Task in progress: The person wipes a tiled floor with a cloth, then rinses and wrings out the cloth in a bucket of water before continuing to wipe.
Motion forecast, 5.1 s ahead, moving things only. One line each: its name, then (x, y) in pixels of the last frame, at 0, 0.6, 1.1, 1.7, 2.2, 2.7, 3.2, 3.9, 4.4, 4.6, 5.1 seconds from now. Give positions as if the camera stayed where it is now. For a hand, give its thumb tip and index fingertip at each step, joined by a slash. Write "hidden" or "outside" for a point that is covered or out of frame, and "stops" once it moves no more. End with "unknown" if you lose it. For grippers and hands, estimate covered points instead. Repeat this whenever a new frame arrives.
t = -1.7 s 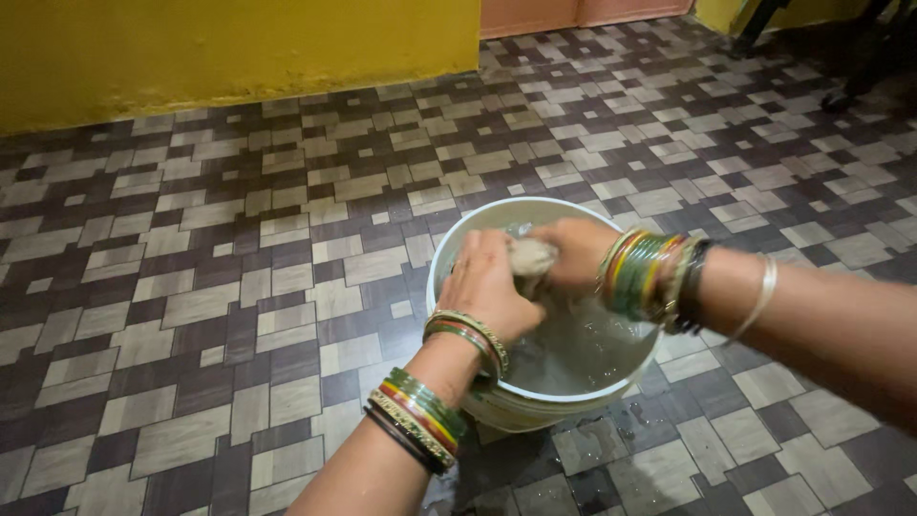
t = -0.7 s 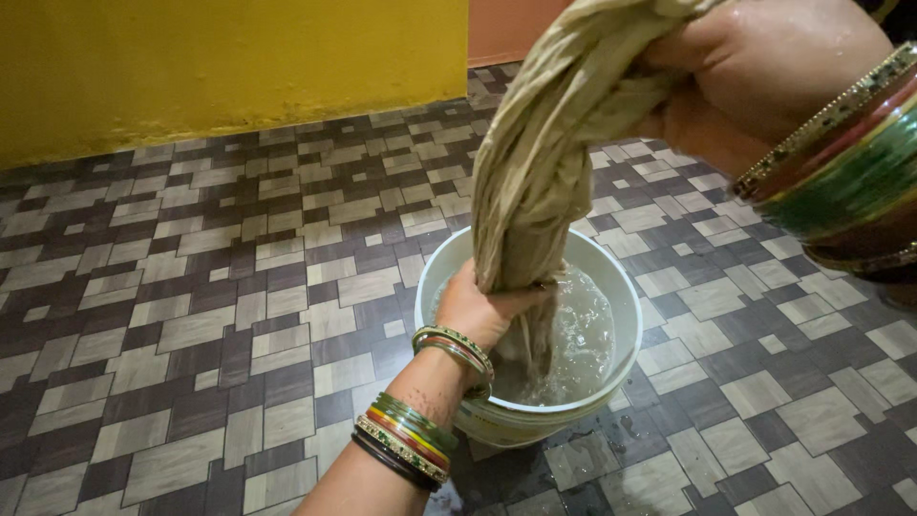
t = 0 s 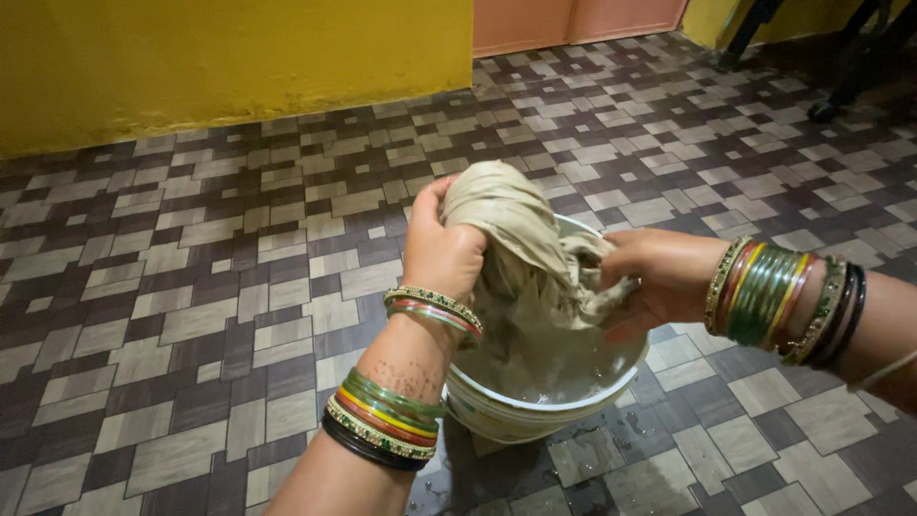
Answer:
beige cleaning cloth: (523, 251) (612, 249) (571, 221) (558, 253) (523, 294) (575, 226) (580, 207) (588, 214) (563, 212) (545, 227) (532, 319)
left hand: (478, 228)/(465, 187) (628, 240)/(638, 168) (501, 198)/(497, 142) (484, 235)/(516, 226) (527, 246)/(556, 253) (528, 233)/(562, 240) (502, 206)/(518, 166) (561, 199)/(621, 122) (488, 187)/(509, 157) (472, 198)/(500, 174) (526, 233)/(558, 229)
right hand: (588, 270)/(568, 275) (611, 213)/(547, 239) (628, 157)/(560, 178) (584, 195)/(579, 209) (559, 321)/(569, 314) (591, 159)/(589, 172) (636, 133)/(590, 186) (589, 183)/(547, 188) (605, 155)/(631, 117) (595, 184)/(601, 164) (556, 307)/(553, 293)

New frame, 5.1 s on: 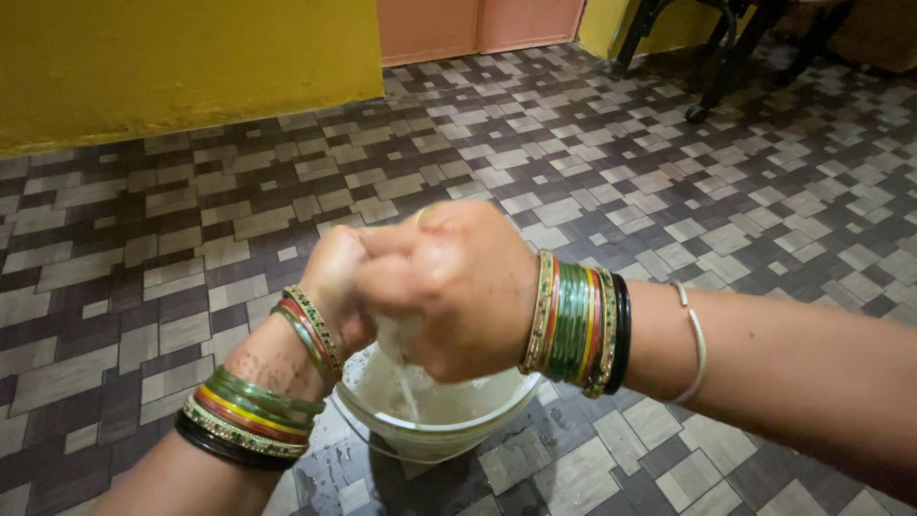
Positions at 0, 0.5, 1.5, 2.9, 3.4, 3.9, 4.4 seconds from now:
beige cleaning cloth: (394, 333) (401, 303) (390, 299) (497, 210) (481, 237) (477, 236) (495, 238)
white plastic bucket: (437, 380) (437, 380) (437, 380) (437, 380) (442, 342) (247, 367) (65, 407)
left hand: (393, 247)/(423, 241) (404, 262)/(432, 261) (397, 215)/(422, 224) (381, 300)/(362, 271) (344, 309)/(350, 284) (134, 351)/(131, 318) outside
right hand: (401, 320)/(390, 307) (425, 300)/(413, 283) (414, 293)/(414, 273) (511, 146)/(509, 136) (487, 179)/(487, 167) (484, 174)/(482, 164) (499, 173)/(497, 169)

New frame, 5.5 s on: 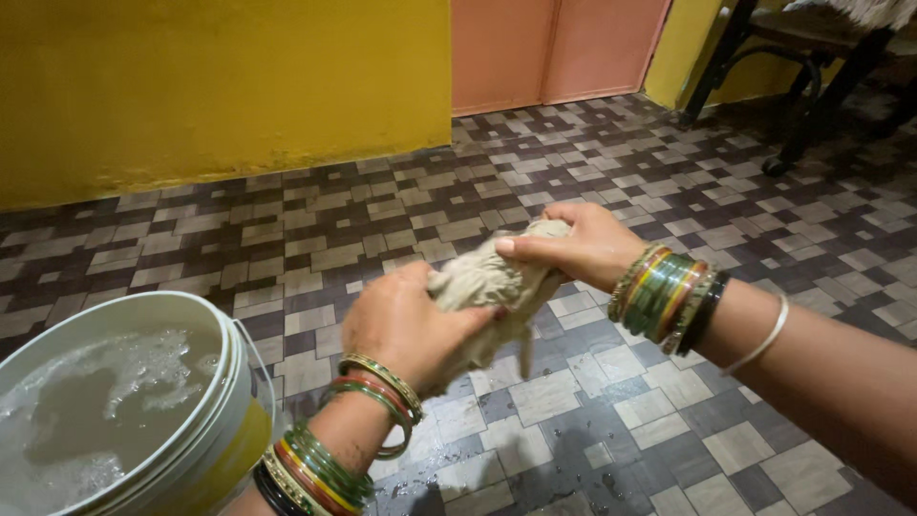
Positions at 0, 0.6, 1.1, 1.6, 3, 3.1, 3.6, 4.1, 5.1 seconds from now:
beige cleaning cloth: (494, 287) (483, 271) (445, 240) (456, 241) (491, 261) (500, 246) (493, 206) (479, 105) (503, 214)
left hand: (495, 313)/(441, 301) (449, 287)/(427, 271) (366, 185)/(369, 185) (398, 187)/(372, 191) (477, 244)/(488, 240) (486, 242)/(497, 230) (452, 217)/(452, 222) (414, 116)/(404, 100) (435, 222)/(423, 213)
right hand: (507, 256)/(531, 250) (511, 226)/(497, 217) (510, 217)/(509, 208) (549, 182)/(526, 181) (521, 256)/(535, 273) (521, 243)/(520, 262) (535, 170)/(529, 163) (535, 67)/(534, 47) (526, 214)/(544, 195)

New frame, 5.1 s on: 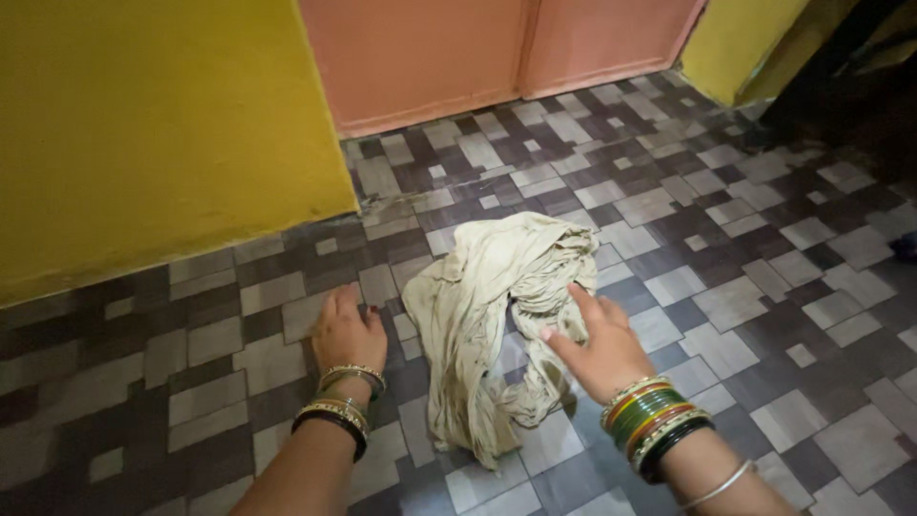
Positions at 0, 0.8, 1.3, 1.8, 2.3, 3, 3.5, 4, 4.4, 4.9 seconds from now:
beige cleaning cloth: (499, 322) (461, 308) (468, 307) (451, 300) (445, 302) (447, 296) (407, 267) (394, 248) stops
left hand: (374, 315)/(355, 293) (355, 362)/(328, 332) (351, 381)/(328, 349) (354, 381)/(328, 351) (359, 364)/(326, 344) (364, 333)/(327, 315) (365, 342)/(324, 326) (372, 350)/(333, 338) (376, 355)/(327, 340) (386, 363)/(337, 343)
right hand: (544, 335)/(575, 285) (423, 271)/(484, 254) (424, 281)/(475, 257) (405, 318)/(403, 273) (407, 325)/(407, 269) (411, 313)/(402, 265) (370, 264)/(357, 216) (356, 230)/(343, 196) (371, 228)/(360, 191) (362, 236)/(350, 207)

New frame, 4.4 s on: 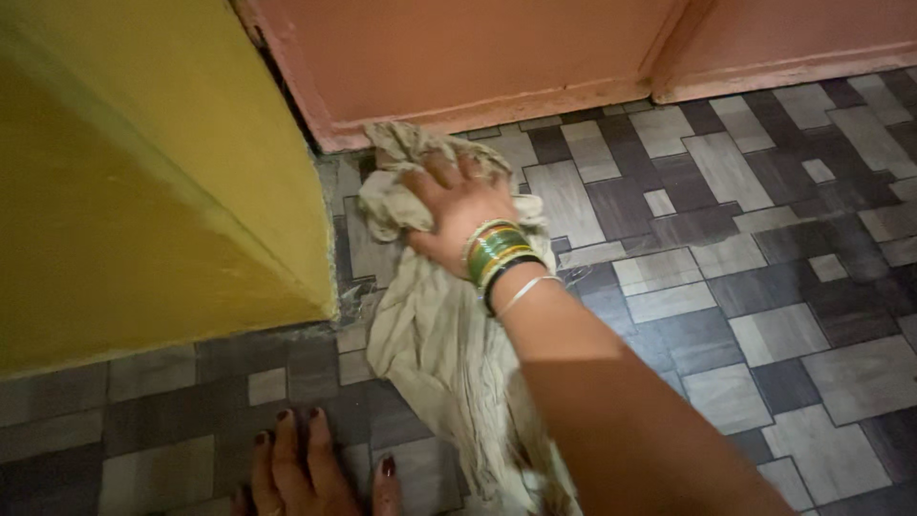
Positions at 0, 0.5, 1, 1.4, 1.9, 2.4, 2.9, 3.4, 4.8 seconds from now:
beige cleaning cloth: (451, 287) (446, 281) (460, 293) (465, 294) (566, 291) (649, 300) (547, 355) (597, 377) (445, 397)
left hand: (381, 459)/(315, 419) (396, 468)/(329, 423) (390, 449)/(321, 405) (389, 452)/(323, 409) (389, 449)/(323, 399) (392, 453)/(322, 398) (375, 445)/(328, 397) (373, 445)/(321, 394) (357, 443)/(324, 399)
right hand: (411, 243)/(406, 176) (396, 254)/(386, 197) (393, 336)/(362, 260) (393, 287)/(377, 217) (544, 248)/(546, 181) (622, 263)/(670, 204) (452, 357)/(510, 276) (563, 384)/(592, 306) (516, 362)/(521, 310)

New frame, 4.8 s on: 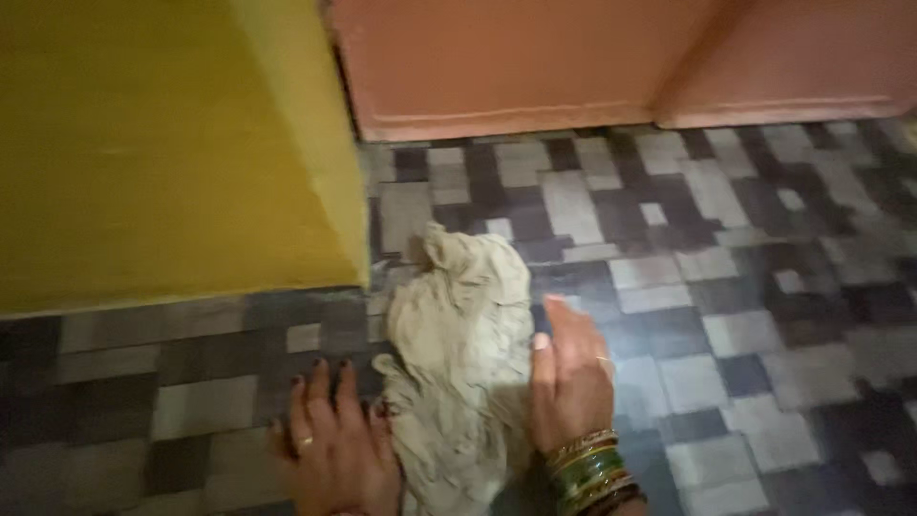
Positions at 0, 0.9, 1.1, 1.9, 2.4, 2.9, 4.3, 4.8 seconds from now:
beige cleaning cloth: (458, 365) (466, 334) (461, 345) (377, 360) (234, 354) (144, 362) (321, 424) (383, 431)
left hand: (374, 405)/(345, 365) (531, 370)/(514, 282) (501, 373)/(490, 304) (389, 377)/(402, 313) (246, 359)/(243, 288) (151, 354)/(140, 289) (353, 454)/(338, 374) outside/(400, 431)
right hand: (524, 337)/(531, 293) (566, 343)/(580, 306) (564, 344)/(580, 308) (566, 354)/(595, 321) (569, 354)/(601, 323) (577, 356)/(610, 325) (572, 354)/(610, 319) (561, 354)/(606, 319)

